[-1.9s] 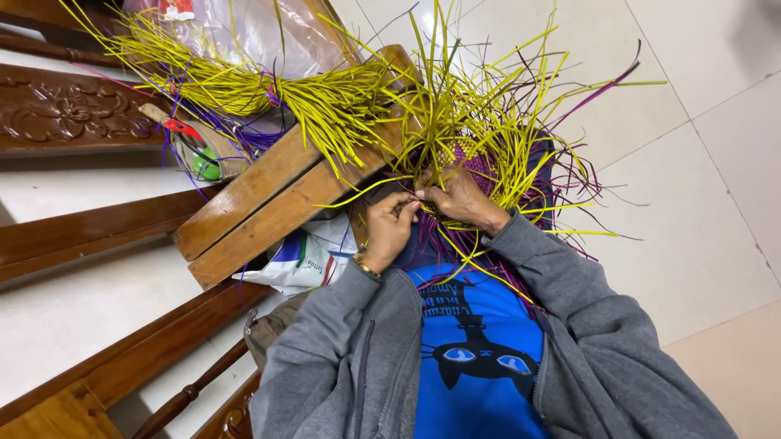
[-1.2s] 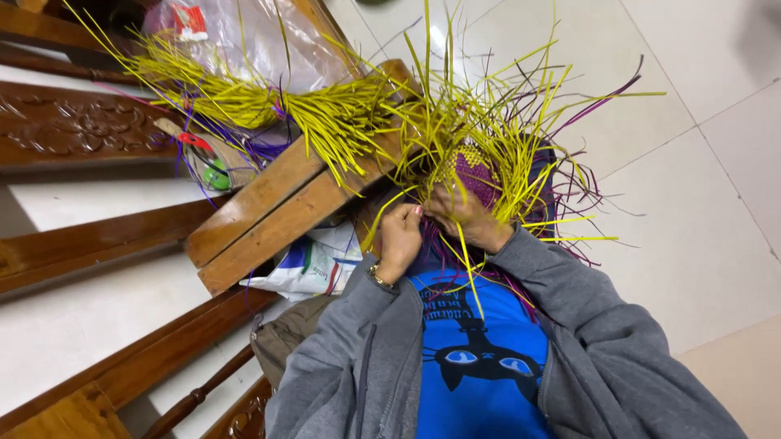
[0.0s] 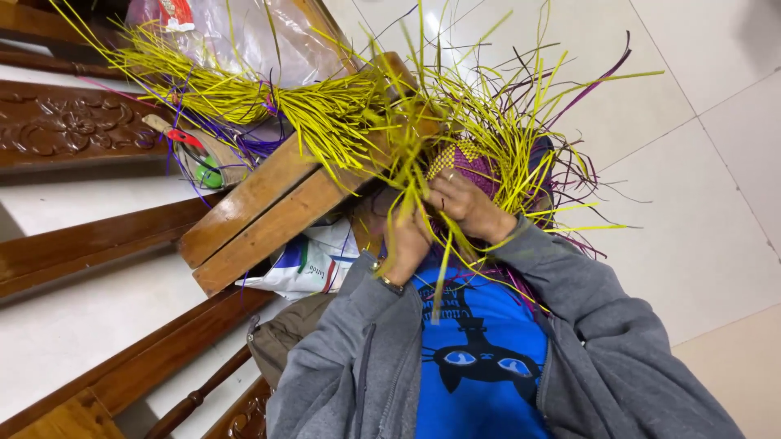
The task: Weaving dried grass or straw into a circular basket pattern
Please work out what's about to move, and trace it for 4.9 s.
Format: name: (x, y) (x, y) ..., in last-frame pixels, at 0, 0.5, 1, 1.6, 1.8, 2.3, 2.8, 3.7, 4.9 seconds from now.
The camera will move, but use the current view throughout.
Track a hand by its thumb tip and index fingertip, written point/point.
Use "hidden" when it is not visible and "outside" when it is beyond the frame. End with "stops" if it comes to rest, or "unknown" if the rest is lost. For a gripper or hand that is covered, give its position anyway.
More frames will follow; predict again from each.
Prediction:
yellow and purple woven straw basket: (467, 168) (470, 170) (473, 167) (473, 174) (472, 173) (482, 170) (537, 197) (530, 196) (536, 200)
left hand: (423, 210)/(422, 202) (418, 205)/(422, 207) (424, 204)/(428, 206) (428, 201)/(430, 210) (430, 201)/(425, 219) (436, 203)/(432, 217) (471, 198)/(473, 197) (480, 200)/(475, 194) (465, 207)/(468, 215)
right hand: (426, 200)/(420, 195) (432, 207)/(421, 202) (436, 191)/(423, 189) (444, 217)/(434, 213) (448, 200)/(436, 201) (446, 197)/(441, 191) (497, 199)/(492, 204) (492, 195)/(489, 187) (505, 207)/(510, 201)

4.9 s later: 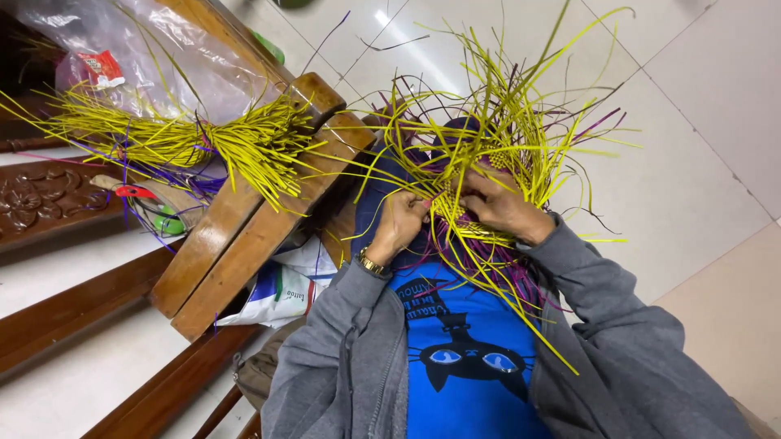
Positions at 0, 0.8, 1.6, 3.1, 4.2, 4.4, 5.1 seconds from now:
left hand: (424, 205)/(429, 212) (417, 207)/(422, 207) (421, 209)/(425, 210) (431, 205)/(428, 202) (433, 195)/(438, 193) stops
right hand: (457, 200)/(460, 194) (423, 201)/(415, 191) (425, 202)/(414, 191) (438, 190)/(425, 176) (447, 195)/(446, 199) (433, 198)/(426, 198) (442, 200)/(442, 196)

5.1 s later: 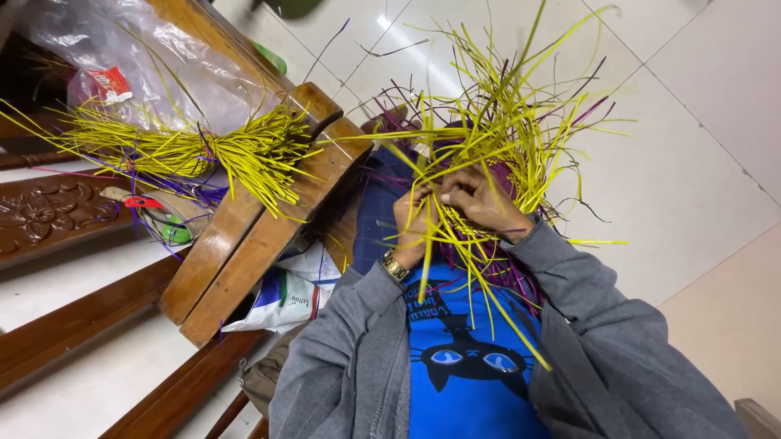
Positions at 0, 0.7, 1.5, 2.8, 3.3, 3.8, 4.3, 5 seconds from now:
right hand: (443, 200)/(443, 196) (446, 188)/(440, 187) (418, 256)/(416, 261) (455, 217)/(441, 196) (444, 194)/(441, 188) (442, 199)/(433, 186) (462, 207)/(445, 198) (461, 202)/(445, 191)

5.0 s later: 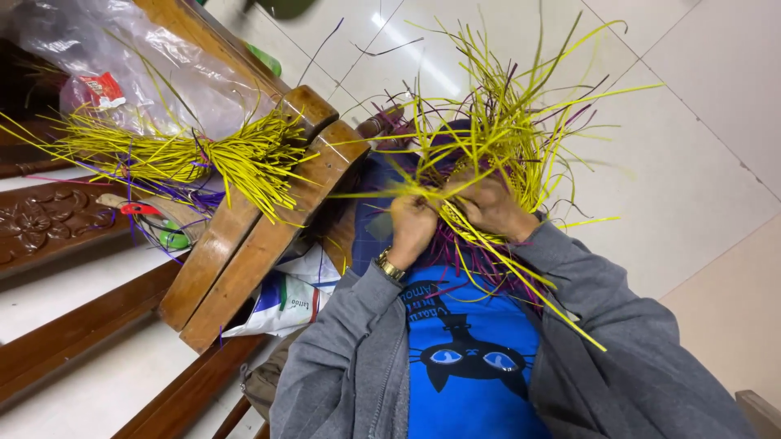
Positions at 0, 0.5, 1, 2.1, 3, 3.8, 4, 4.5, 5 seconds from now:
left hand: (439, 200)/(442, 198) (455, 208)/(445, 207) (445, 197)/(442, 188) (441, 194)/(442, 203) (430, 194)/(437, 194) (435, 203)/(445, 201) (430, 200)/(439, 196) (434, 200)/(441, 200) (450, 206)/(449, 200)
right hand: (460, 201)/(443, 190) (436, 203)/(425, 198) (449, 193)/(442, 193) (453, 196)/(442, 185) (457, 191)/(442, 183) (433, 196)/(443, 196) (441, 210)/(430, 196) (442, 194)/(434, 185) (443, 194)/(432, 185)

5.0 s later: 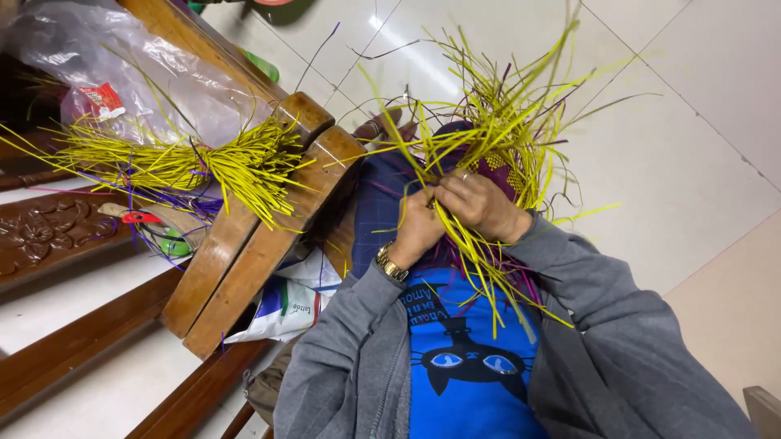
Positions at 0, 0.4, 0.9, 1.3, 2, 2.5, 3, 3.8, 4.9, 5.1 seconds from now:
left hand: (447, 206)/(446, 199) (436, 201)/(443, 195) (455, 206)/(451, 207) (440, 195)/(443, 189) (434, 194)/(427, 192) (438, 195)/(436, 188) (434, 178)/(431, 182) (430, 195)/(433, 196) (429, 201)/(435, 199) (423, 199)/(429, 198)
right hand: (438, 194)/(427, 186) (445, 192)/(435, 180) (440, 205)/(428, 191) (446, 189)/(437, 185) (470, 239)/(477, 263) (444, 198)/(431, 184) (410, 294)/(426, 273) (448, 198)/(436, 184) (448, 190)/(432, 187) (446, 204)/(429, 199)

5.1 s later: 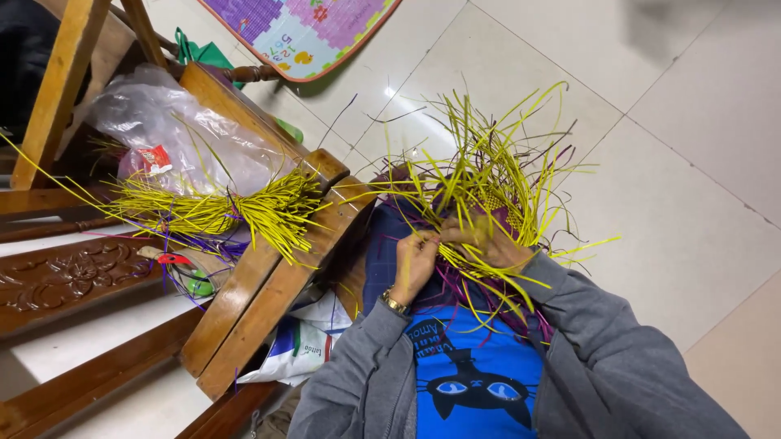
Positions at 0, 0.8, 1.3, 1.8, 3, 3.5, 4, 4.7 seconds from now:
left hand: (434, 243)/(439, 241) (439, 236)/(444, 234) (452, 235)/(453, 230) (445, 236)/(449, 241) (451, 237)/(453, 233) (452, 238)/(447, 232) (451, 236)/(441, 231) (451, 236)/(442, 228)
right hand: (455, 246)/(439, 241) (454, 248)/(435, 235) (450, 229)/(444, 226) (460, 245)/(446, 239) (458, 235)/(452, 235) (458, 234)/(450, 225) stops

